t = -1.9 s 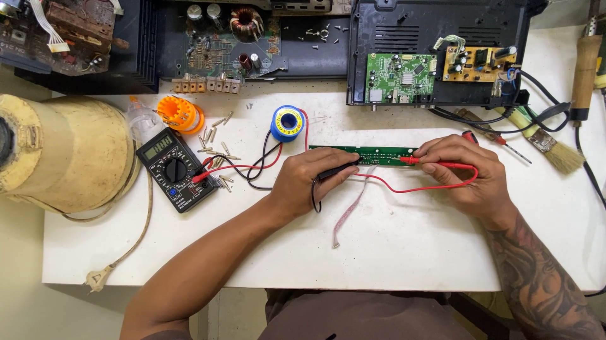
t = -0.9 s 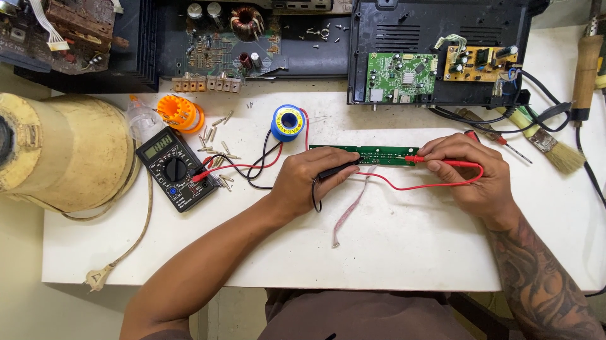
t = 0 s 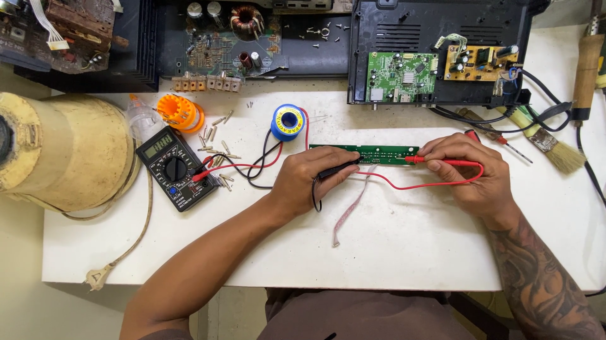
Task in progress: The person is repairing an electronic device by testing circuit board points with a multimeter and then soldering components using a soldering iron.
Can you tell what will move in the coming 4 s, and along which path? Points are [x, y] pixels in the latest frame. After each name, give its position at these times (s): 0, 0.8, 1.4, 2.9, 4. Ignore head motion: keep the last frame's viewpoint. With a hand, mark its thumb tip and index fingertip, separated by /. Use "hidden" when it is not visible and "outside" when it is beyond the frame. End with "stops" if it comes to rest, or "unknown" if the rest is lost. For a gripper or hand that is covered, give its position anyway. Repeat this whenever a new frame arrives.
red multimeter probe: [431, 161] [413, 166] [407, 184] [347, 210] [367, 204]
black multimeter probe: [337, 169] [326, 169] [329, 180] [227, 197] [227, 197]
long narrow green circuit board with ribbon cable: [364, 155] [362, 153] [364, 154] [359, 154] [393, 139]
blue solder spool with yellow label: [288, 122] [288, 122] [288, 122] [297, 137] [269, 113]
left hand: [354, 170]/[358, 155] [346, 169]/[352, 157] [347, 180]/[354, 168] [242, 176]/[291, 167] [279, 128]/[262, 83]
right hand: [427, 163]/[428, 158] [409, 170]/[410, 165] [409, 194]/[401, 189] [377, 179]/[368, 142] [376, 216]/[379, 191]

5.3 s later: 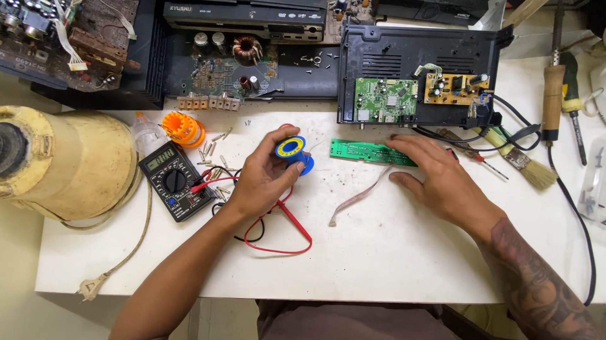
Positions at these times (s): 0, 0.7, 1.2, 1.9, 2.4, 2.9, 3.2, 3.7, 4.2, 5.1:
long narrow green circuit board with ribbon cable: [377, 153] [371, 164] stops
blue solder spool with yellow label: [294, 155] [319, 157] [321, 152] [317, 156] [323, 153] [318, 148] [318, 155] [321, 170] [291, 143] [292, 145]
wooden-handled soldering iron: [554, 84] [554, 84] [554, 84] [554, 84] [554, 84] [554, 84] [554, 84] [554, 84] [554, 84] [602, 124]
left hand: [300, 164]/[296, 126] [322, 172]/[324, 137] [322, 174]/[326, 129] [314, 163]/[326, 139] [319, 159]/[323, 125] [313, 158]/[314, 120] [324, 169]/[321, 127] [325, 192]/[331, 167] [308, 156]/[303, 142] [310, 156]/[303, 146]
right hand: [394, 176]/[387, 145] [362, 169]/[357, 154] [339, 172]/[336, 154] [336, 163]/[335, 149] [344, 156]/[339, 160] [342, 158]/[339, 155] [335, 165]/[335, 162] [361, 174]/[353, 159] [560, 105]/[551, 77] [596, 137]/[599, 131]

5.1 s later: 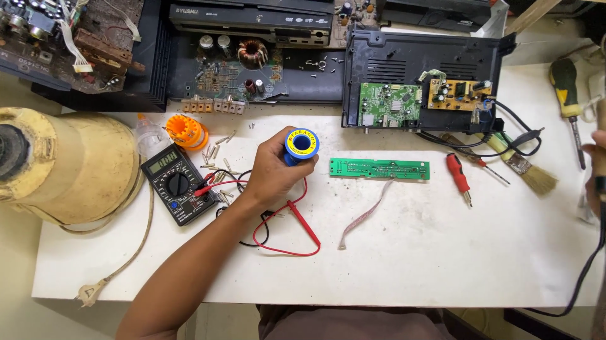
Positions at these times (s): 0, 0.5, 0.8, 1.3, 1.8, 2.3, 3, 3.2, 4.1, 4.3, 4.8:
blue solder spool with yellow label: [299, 147] [311, 154] [315, 162] [313, 169] [308, 161] [313, 162] stops
wooden-handled soldering iron: [600, 127] outside [540, 146] [470, 150] [448, 155] [446, 156] [443, 157] stops
left hand: [316, 159]/[310, 149] [326, 169]/[326, 153] [325, 178]/[323, 165] [322, 181]/[322, 165] [314, 174]/[316, 161] [318, 176]/[321, 162] stops
right hand: [591, 141]/[594, 134] outside/[596, 147] [527, 144]/[510, 135] [463, 163]/[450, 147] [446, 161]/[437, 150] [443, 160]/[436, 150] stops

